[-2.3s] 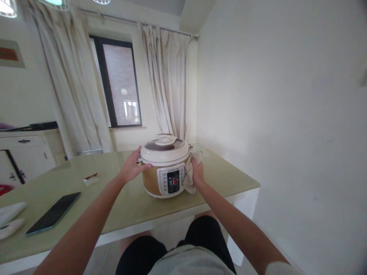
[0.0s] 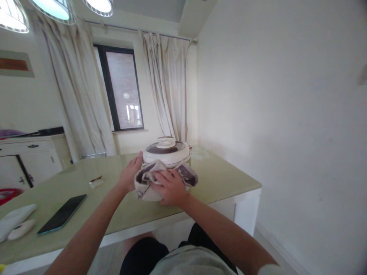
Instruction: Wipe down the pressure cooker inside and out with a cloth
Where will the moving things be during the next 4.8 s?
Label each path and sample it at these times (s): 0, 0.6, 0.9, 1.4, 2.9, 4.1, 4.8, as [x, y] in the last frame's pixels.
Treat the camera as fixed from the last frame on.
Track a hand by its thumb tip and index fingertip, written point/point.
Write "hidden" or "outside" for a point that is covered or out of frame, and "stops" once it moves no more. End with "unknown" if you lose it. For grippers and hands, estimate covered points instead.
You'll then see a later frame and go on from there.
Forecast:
beige patterned cloth: [161, 177] [171, 175] [165, 174] [173, 178] [149, 160] [172, 152] [163, 163]
left hand: [147, 173]/[141, 153] [151, 177]/[154, 161] [172, 194]/[168, 177] [183, 188]/[187, 177] [154, 161]/[150, 160] [178, 152]/[176, 149] [175, 176]/[173, 168]
right hand: [157, 197]/[151, 185] [159, 198]/[156, 185] [157, 190]/[151, 179] [168, 135]/[166, 130] [173, 136]/[168, 138] [171, 133]/[168, 138] [175, 151]/[170, 146]

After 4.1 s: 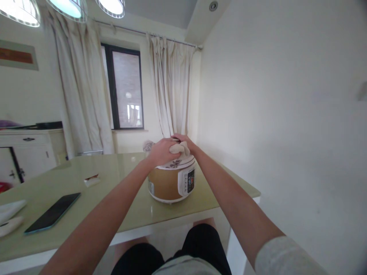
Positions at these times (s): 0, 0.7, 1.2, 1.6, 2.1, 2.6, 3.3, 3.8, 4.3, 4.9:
beige patterned cloth: [173, 153] [164, 163] [166, 169] [164, 154] [169, 181] [166, 174] [171, 175] [151, 184] [148, 183] [145, 183]
left hand: [180, 153]/[178, 150] [176, 177]/[173, 168] [172, 176]/[174, 168] [170, 155]/[165, 153] [171, 186]/[171, 183] [176, 182]/[173, 178] [182, 184]/[181, 178] [154, 185]/[152, 182] unknown
right hand: [173, 134]/[170, 138] [176, 152]/[171, 146] [174, 149]/[171, 145] [177, 149]/[172, 147] [177, 149]/[171, 147] [177, 149]/[172, 148] [181, 147]/[172, 147] [178, 148]/[171, 147] [176, 150]/[171, 147] [186, 151]/[181, 149]

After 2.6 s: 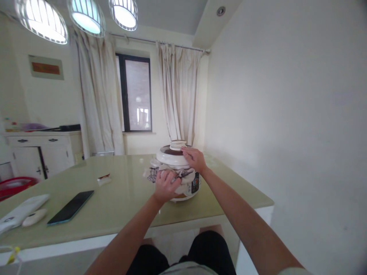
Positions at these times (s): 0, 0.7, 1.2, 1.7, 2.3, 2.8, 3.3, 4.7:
beige patterned cloth: [172, 176] [177, 178] [158, 186] [155, 185] [152, 184] [182, 182] [172, 190] [157, 160]
left hand: [182, 185]/[179, 181] [188, 187]/[187, 182] [161, 187]/[158, 183] unknown
right hand: [183, 152]/[178, 150] [187, 150]/[179, 150] [185, 151]/[178, 150] [183, 153]/[178, 150] [192, 154]/[188, 152] [194, 152]/[187, 151] [199, 151]/[188, 151] [201, 149]/[191, 149]

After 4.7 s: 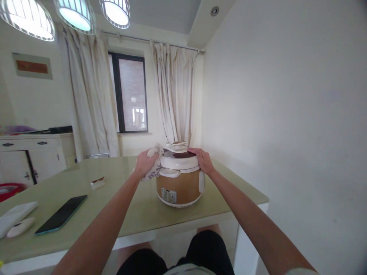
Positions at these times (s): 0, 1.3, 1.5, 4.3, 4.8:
beige patterned cloth: [153, 162] [179, 156] [191, 143] [198, 186] [181, 166]
left hand: [158, 153]/[158, 155] [163, 151]/[169, 148] [165, 155]/[170, 152] [169, 153]/[165, 150] [165, 155]/[162, 152]
right hand: [197, 149]/[187, 150] [178, 168]/[175, 151] [189, 151]/[190, 141] [191, 193]/[195, 179] [182, 180]/[178, 168]

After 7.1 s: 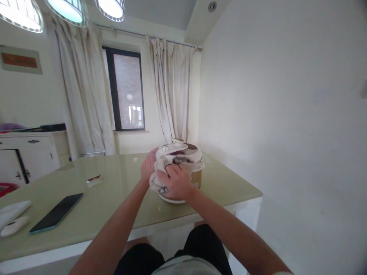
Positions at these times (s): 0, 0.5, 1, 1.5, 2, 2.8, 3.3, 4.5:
beige patterned cloth: [165, 173] [164, 156] [196, 185] [191, 191] [206, 173] [165, 151] [149, 156] [138, 147]
left hand: [153, 154]/[157, 149] [152, 154]/[158, 149] [151, 154]/[157, 149] [153, 155]/[156, 149] [159, 157]/[156, 149] [153, 151]/[159, 152] [151, 153]/[155, 152] [145, 153]/[139, 146]
right hand: [160, 187]/[159, 175] [163, 167]/[161, 155] [195, 195]/[193, 183] [186, 201]/[189, 189] [206, 166]/[207, 165] [163, 156]/[164, 146] [149, 167]/[147, 155] [174, 138]/[177, 137]

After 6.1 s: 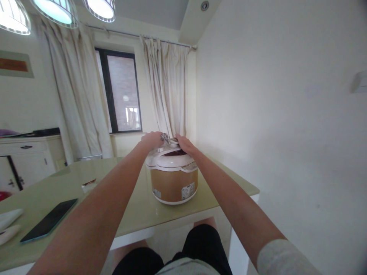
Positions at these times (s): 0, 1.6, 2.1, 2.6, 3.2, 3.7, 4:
beige patterned cloth: [161, 140] [175, 164] [156, 166] [142, 167] [178, 184] [151, 174] [155, 182]
left hand: [163, 143]/[164, 139] [178, 182]/[179, 170] unknown

